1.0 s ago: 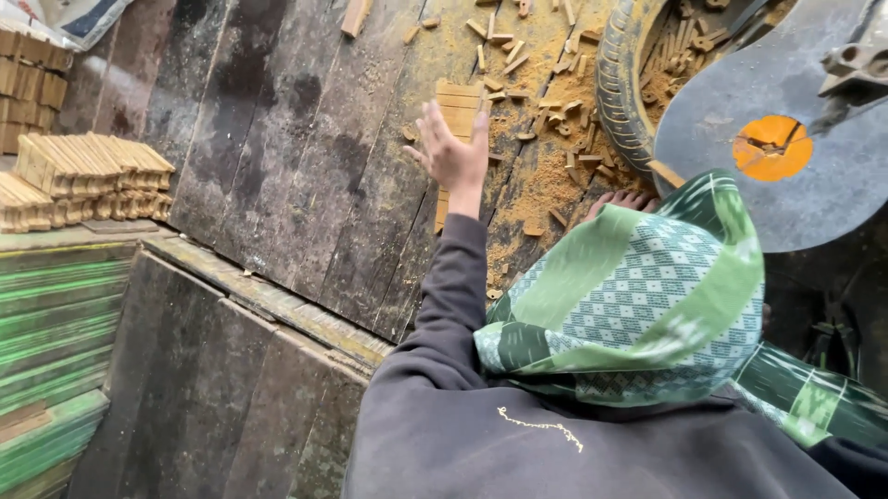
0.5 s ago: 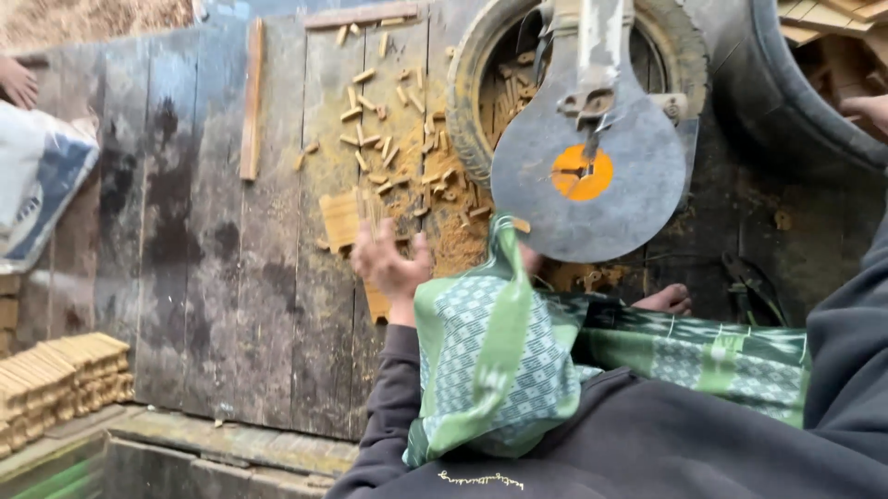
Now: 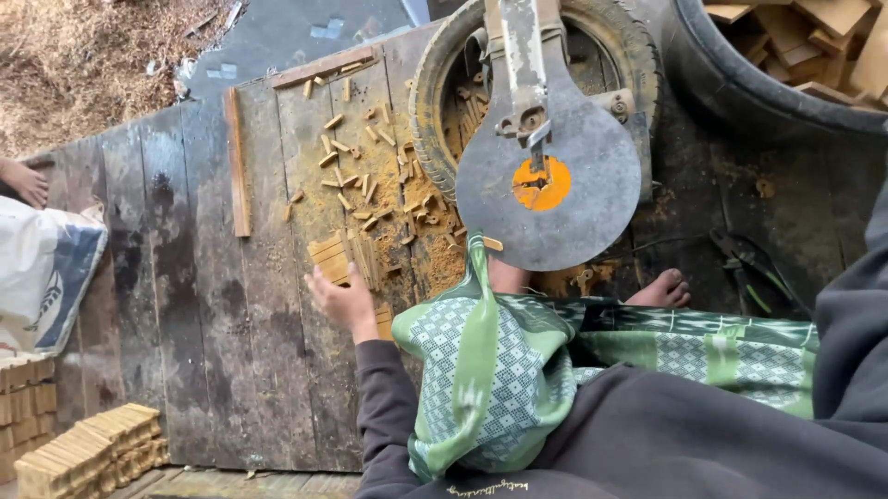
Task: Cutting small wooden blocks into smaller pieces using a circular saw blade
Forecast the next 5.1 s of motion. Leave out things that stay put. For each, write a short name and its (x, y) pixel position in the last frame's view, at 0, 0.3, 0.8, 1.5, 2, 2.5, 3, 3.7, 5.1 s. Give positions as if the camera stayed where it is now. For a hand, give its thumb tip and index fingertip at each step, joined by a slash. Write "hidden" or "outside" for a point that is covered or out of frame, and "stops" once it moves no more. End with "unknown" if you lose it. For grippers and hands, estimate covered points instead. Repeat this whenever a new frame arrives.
grooved rectangular wooden block: hidden hidden (571, 253) (544, 243) (536, 224) (534, 222) (534, 217) (540, 211) (557, 185)
left hand: (350, 262)/(313, 267) (407, 242)/(403, 226) (497, 261)/(492, 232) (495, 253)/(490, 228) (513, 238)/(514, 202) (511, 235)/(509, 199) (511, 229)/(509, 195) (510, 219)/(515, 195) (545, 220)/(532, 157)
right hand: (794, 53)/outside (829, 62)/(840, 44) (579, 238)/(596, 227) (532, 272)/(550, 230) (522, 253)/(541, 216) (519, 249)/(539, 214) (522, 243)/(539, 210) (534, 241)/(544, 204) (546, 221)/(550, 182)

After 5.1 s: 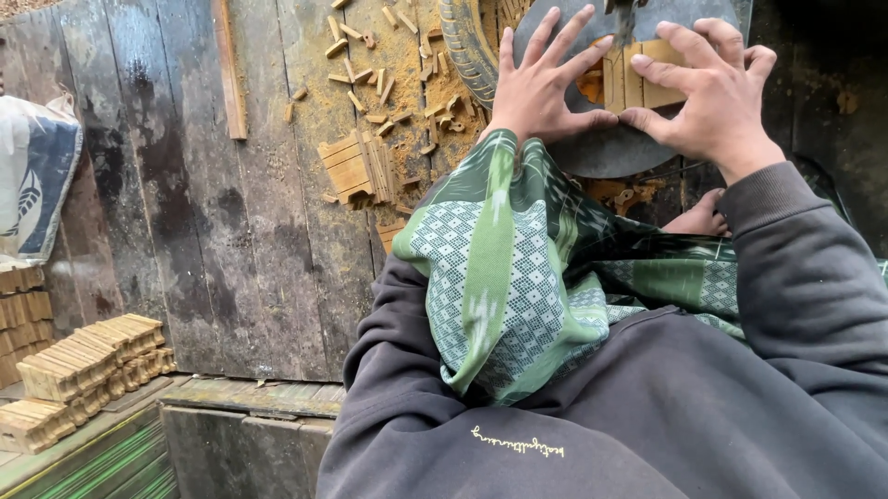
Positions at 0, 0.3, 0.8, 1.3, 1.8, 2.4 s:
grooved rectangular wooden block: (642, 75) (642, 71) (642, 65) (642, 57) (641, 52) (638, 44)
left hand: (617, 121)/(612, 38) (618, 118)/(610, 35) (621, 112)/(611, 29) (621, 105)/(607, 22) (620, 99)/(605, 19) (619, 91)/(600, 13)
right hand: (623, 121)/(635, 70) (625, 117)/(635, 65) (629, 106)/(637, 57) (629, 98)/(636, 46) (628, 94)/(634, 42) (631, 80)/(635, 37)

